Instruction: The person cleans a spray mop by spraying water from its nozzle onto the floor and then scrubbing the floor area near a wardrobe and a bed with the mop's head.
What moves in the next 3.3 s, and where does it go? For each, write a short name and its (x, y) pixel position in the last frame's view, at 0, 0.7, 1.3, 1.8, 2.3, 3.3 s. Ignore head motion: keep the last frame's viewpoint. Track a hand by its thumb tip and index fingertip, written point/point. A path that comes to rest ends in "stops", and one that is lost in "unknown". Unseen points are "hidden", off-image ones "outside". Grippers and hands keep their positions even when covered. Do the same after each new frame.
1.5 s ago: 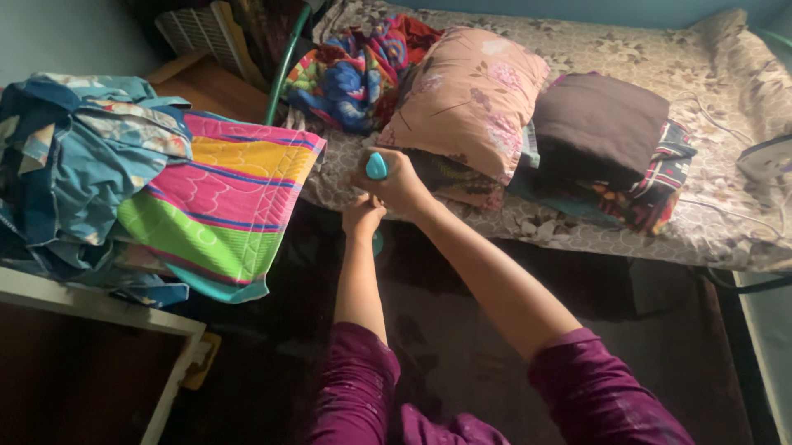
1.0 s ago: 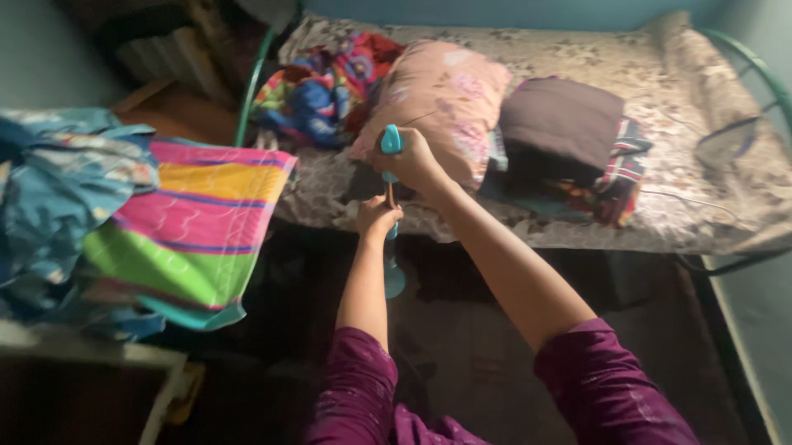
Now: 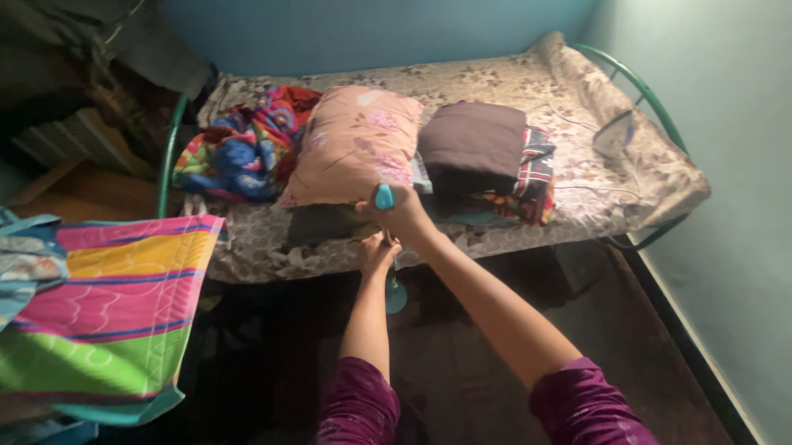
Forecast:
teal-handled spray mop: (389, 242) (396, 217) (405, 196) (415, 192) (407, 203) (396, 208)
left hand: (399, 241)/(393, 234) (405, 221)/(399, 192) (412, 209)/(406, 197) (418, 199)/(412, 193) (409, 214)/(403, 211) (399, 216)/(392, 213)
right hand: (361, 208)/(373, 209) (367, 161)/(380, 164) (382, 141)/(394, 144) (401, 141)/(410, 142) (390, 149)/(398, 149) (374, 151)/(378, 150)

